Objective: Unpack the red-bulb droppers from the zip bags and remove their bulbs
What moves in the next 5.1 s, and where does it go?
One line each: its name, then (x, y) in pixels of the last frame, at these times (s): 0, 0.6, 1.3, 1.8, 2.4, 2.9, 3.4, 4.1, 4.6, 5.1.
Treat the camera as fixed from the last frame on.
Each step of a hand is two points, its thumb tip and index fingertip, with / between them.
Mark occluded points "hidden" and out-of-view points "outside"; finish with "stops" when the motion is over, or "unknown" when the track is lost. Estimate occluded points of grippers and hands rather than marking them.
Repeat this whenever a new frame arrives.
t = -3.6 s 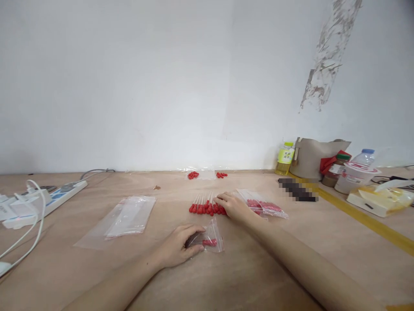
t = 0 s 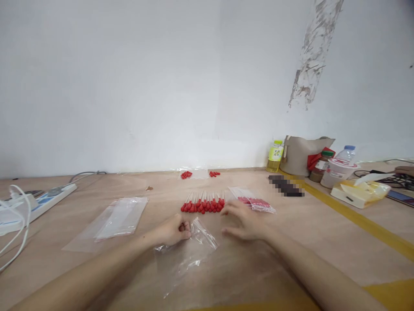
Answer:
clear zip bag: (188, 252) (118, 220) stops
clear zip bag: (255, 201) (251, 200) (254, 197) (248, 229) (225, 238) (212, 239) (205, 234) (204, 241) (202, 237) (205, 235)
left hand: (192, 234)/(187, 233) (115, 214)/(111, 208) (180, 217)/(179, 216) (207, 220)/(208, 228) (214, 231)/(211, 228) (207, 229)/(199, 225) (201, 235)/(198, 231) (197, 237)/(197, 235) (196, 230)/(191, 228) (197, 229)/(198, 231)
right hand: (226, 231)/(222, 217) (269, 208)/(255, 199) (267, 197)/(267, 197) (222, 234)/(220, 236) (228, 249)/(220, 228) (214, 252)/(212, 233) (208, 238)/(208, 230) (197, 228)/(193, 234) (198, 226)/(193, 231) (218, 250)/(219, 233)

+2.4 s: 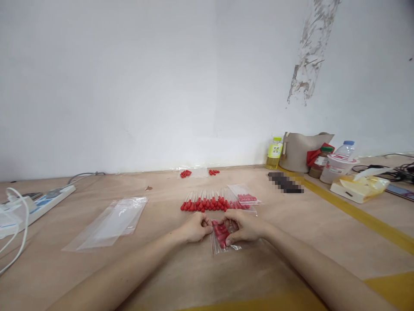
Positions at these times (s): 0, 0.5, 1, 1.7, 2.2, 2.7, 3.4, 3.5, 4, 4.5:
clear zip bag: (225, 236) (211, 237) (204, 232) (204, 240) (202, 236) (205, 233) (207, 233) (207, 233) stops
left hand: (214, 229)/(211, 226) (207, 228)/(199, 223) (201, 233)/(198, 230) (197, 236)/(197, 234) (196, 229)/(191, 227) (197, 227)/(198, 230) (200, 243)/(194, 237) (198, 241)/(196, 238) (193, 232)/(202, 230) (192, 233)/(197, 233)
right hand: (228, 247)/(220, 226) (214, 250)/(212, 231) (208, 236)/(208, 229) (197, 227)/(193, 232) (198, 225)/(193, 230) (219, 248)/(219, 231) (217, 237)/(219, 230) (219, 240)/(218, 230) (222, 234)/(218, 227) (222, 233)/(218, 227)

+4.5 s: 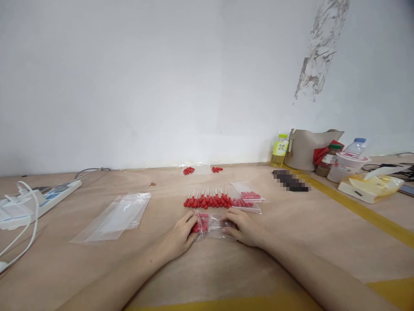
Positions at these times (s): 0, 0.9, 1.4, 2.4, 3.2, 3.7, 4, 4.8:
clear zip bag: (212, 226) (210, 227) (210, 227) (210, 228) (207, 233) (207, 235) (207, 230) (205, 236)
red-bulb droppers: (201, 228) (189, 227) (169, 231) (186, 203) stops
red-bulb droppers: hidden (208, 220) (208, 220) (208, 220) (204, 228) (198, 228) (197, 225) (182, 226)
left hand: (195, 229)/(200, 229) (190, 232)/(190, 223) (161, 242)/(157, 243) (188, 201)/(182, 202) (198, 233)/(200, 227) (192, 232)/(192, 229) (192, 229)/(194, 227) (178, 229)/(178, 225)
right hand: (225, 229)/(221, 224) (225, 230)/(221, 224) (226, 231)/(222, 225) (225, 229)/(220, 223) (224, 234)/(218, 233) (223, 233)/(216, 220) (223, 233)/(215, 222) (226, 255)/(216, 221)

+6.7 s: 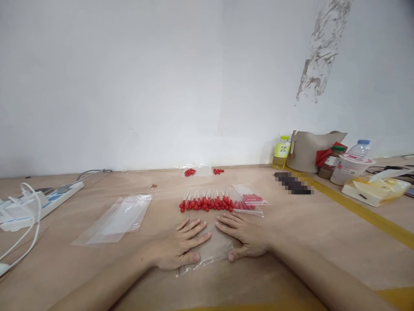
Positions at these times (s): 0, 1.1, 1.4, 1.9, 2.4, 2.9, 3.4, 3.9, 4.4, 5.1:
clear zip bag: (207, 248) (127, 215) (121, 216) stops
clear zip bag: (250, 194) (251, 194) (246, 191) (199, 258) (195, 257) (195, 252) (193, 257) (189, 248) (196, 240) (197, 238)
red-bulb droppers: hidden hidden hidden hidden hidden hidden hidden hidden (203, 233) (210, 223)
left hand: (197, 261)/(211, 235) (132, 200)/(122, 192) (160, 192)/(154, 179) (213, 240)/(219, 230) (212, 235)/(220, 235) (204, 226)/(208, 232) (208, 234)/(206, 243) (198, 225)/(204, 229) (193, 253)/(196, 226) (193, 248)/(196, 225)
right hand: (232, 263)/(215, 224) (261, 191)/(256, 187) (262, 183)/(258, 184) (210, 230)/(215, 236) (214, 243)/(211, 233) (214, 236)/(212, 232) (214, 239)/(217, 243) (216, 241)/(214, 247) (207, 236)/(205, 236) (216, 221)/(214, 219)

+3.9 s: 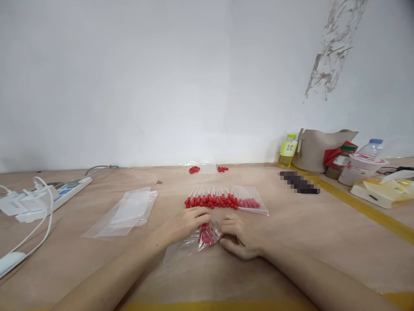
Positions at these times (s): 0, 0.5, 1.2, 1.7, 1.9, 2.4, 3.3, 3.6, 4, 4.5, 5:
clear zip bag: (196, 244) (203, 236) (204, 234) (205, 234) (204, 231) (205, 234) (205, 238) stops
red-bulb droppers: hidden (209, 229) (216, 219) (219, 219) (232, 203) (221, 197) hidden hidden hidden hidden hidden
red-bulb droppers: hidden hidden hidden hidden hidden hidden hidden hidden (213, 233) (220, 226) (222, 228)
left hand: (205, 221)/(210, 225) (199, 249)/(202, 223) (199, 243)/(202, 221) (200, 242)/(204, 222) (200, 243)/(201, 220) (198, 234)/(199, 226) (198, 244)/(204, 229) (201, 243)/(206, 226) (201, 239)/(208, 226) stops
right hand: (222, 238)/(220, 244) (213, 232)/(211, 233) (222, 218)/(221, 216) (227, 215)/(227, 212) (242, 195)/(240, 192) (221, 194)/(214, 193) (214, 244)/(210, 232) (213, 245)/(213, 237) (217, 242)/(210, 235) (225, 222)/(225, 217) (228, 227)/(228, 221)

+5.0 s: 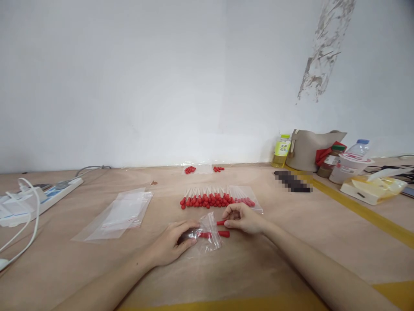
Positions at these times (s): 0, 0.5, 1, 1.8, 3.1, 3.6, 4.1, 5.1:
clear zip bag: (202, 236) (202, 235) (201, 236) (201, 235) (199, 239) (193, 241) (180, 231) (142, 208)
clear zip bag: (245, 199) (245, 199) (245, 199) (245, 199) (245, 199) (245, 199) (245, 198) (261, 197)
red-bulb droppers: (217, 227) (224, 228) (242, 176) (230, 195) hidden hidden hidden hidden
red-bulb droppers: (200, 235) (199, 234) (198, 235) (198, 234) (227, 205) (209, 196) hidden hidden
left hand: (194, 239)/(201, 226) (194, 239)/(201, 226) (193, 241)/(204, 227) (193, 241)/(203, 228) (193, 244)/(200, 226) (187, 223)/(185, 222) (174, 214)/(170, 219) (140, 194)/(134, 191)
right hand: (223, 226)/(223, 221) (231, 235)/(226, 225) (245, 177)/(248, 177) (230, 186)/(231, 197) (234, 198)/(234, 199) (204, 189)/(204, 189) (236, 185)/(237, 186) (262, 189)/(267, 190)

